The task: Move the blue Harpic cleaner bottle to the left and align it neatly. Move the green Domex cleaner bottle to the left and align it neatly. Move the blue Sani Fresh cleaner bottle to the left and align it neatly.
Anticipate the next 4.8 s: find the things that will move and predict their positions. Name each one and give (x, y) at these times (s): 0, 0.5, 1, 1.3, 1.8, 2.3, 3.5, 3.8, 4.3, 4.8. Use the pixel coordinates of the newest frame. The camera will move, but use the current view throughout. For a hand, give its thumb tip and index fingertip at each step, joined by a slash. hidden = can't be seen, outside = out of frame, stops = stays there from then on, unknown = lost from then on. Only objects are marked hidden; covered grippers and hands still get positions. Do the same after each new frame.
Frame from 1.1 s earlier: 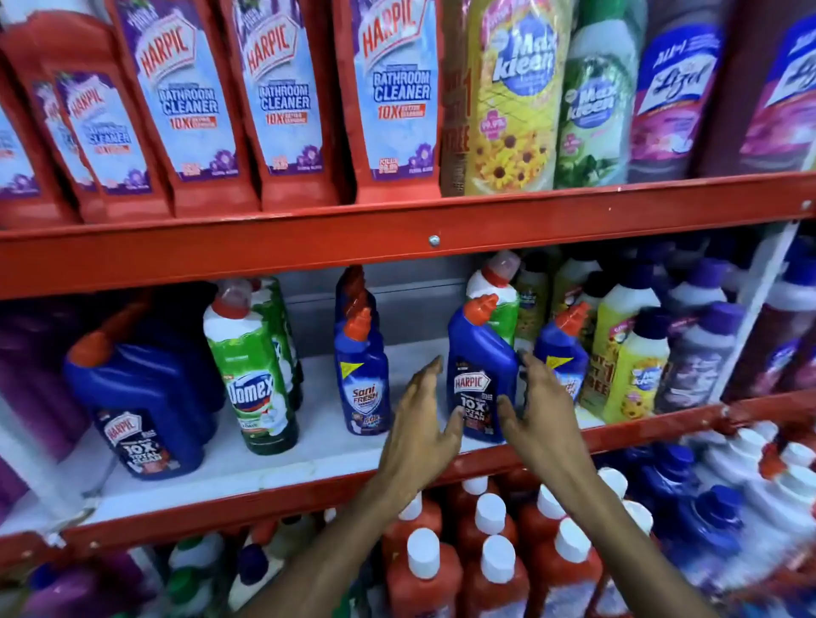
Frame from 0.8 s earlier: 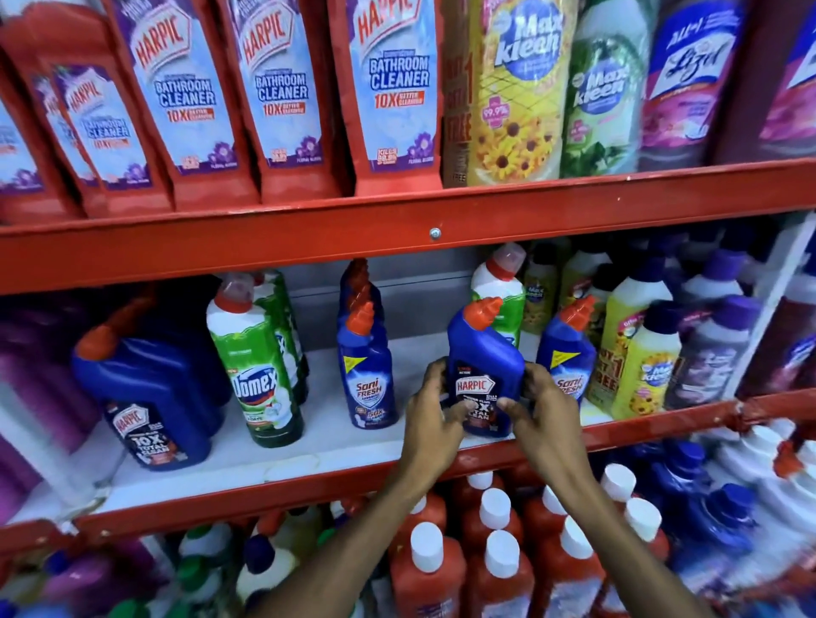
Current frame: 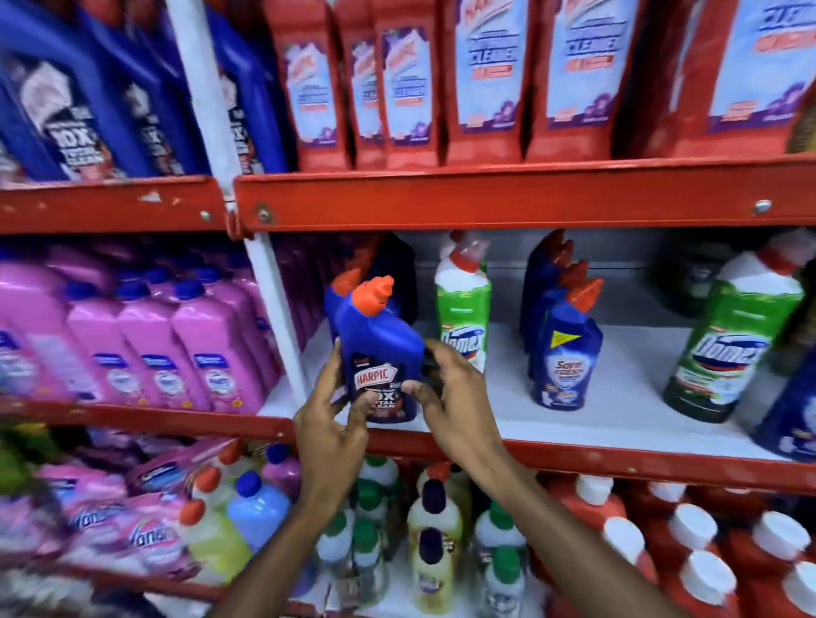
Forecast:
blue Harpic cleaner bottle: (380, 356) (356, 362) stops
green Domex cleaner bottle: (737, 331) (737, 331) (737, 331) (737, 331) (722, 322) (687, 334) (457, 344) stops
blue Sani Fresh cleaner bottle: (793, 410) (793, 410) (793, 410) (793, 410) (793, 410) (793, 410) (793, 410) (793, 410) (793, 410) (758, 375)
left hand: (379, 389)/(342, 343) (354, 391)/(323, 348) (491, 407)/(493, 349) (604, 427)/(624, 364) (708, 382)/(688, 332) (672, 388)/(653, 340) (460, 388)/(433, 351) (584, 406)/(586, 348) (771, 423)/(761, 365) (751, 403)/(739, 367)
right hand: (406, 384)/(413, 342) (378, 385)/(393, 348) (546, 399)/(565, 341) (670, 416)/(715, 363) (728, 406)/(754, 367) (710, 394)/(720, 361) (521, 388)/(527, 354) (655, 398)/(667, 349) outside (782, 423)/(791, 388)

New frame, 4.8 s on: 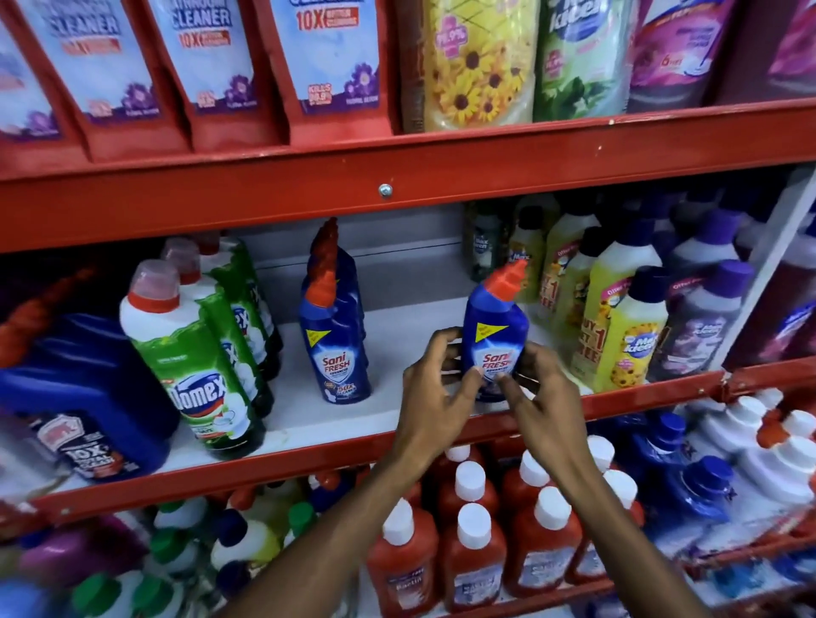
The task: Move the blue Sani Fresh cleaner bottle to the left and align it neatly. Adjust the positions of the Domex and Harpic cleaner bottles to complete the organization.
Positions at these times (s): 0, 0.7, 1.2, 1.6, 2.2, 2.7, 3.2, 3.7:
blue Sani Fresh cleaner bottle: (493, 336) (325, 372) (329, 373) (339, 370) stops
left hand: (477, 366)/(467, 334) (311, 402)/(301, 381) (295, 363)/(311, 350) (311, 361)/(322, 352) (255, 411)/(257, 374) (139, 394)/(182, 375) (131, 416)/(165, 384) (14, 434)/(16, 396)
right hand: (502, 378)/(508, 345) (342, 410)/(342, 375) (365, 372)/(360, 346) (367, 375)/(347, 363) (372, 383)/(369, 356) (238, 379)/(226, 373) (236, 388)/(241, 366) (91, 423)/(134, 390)

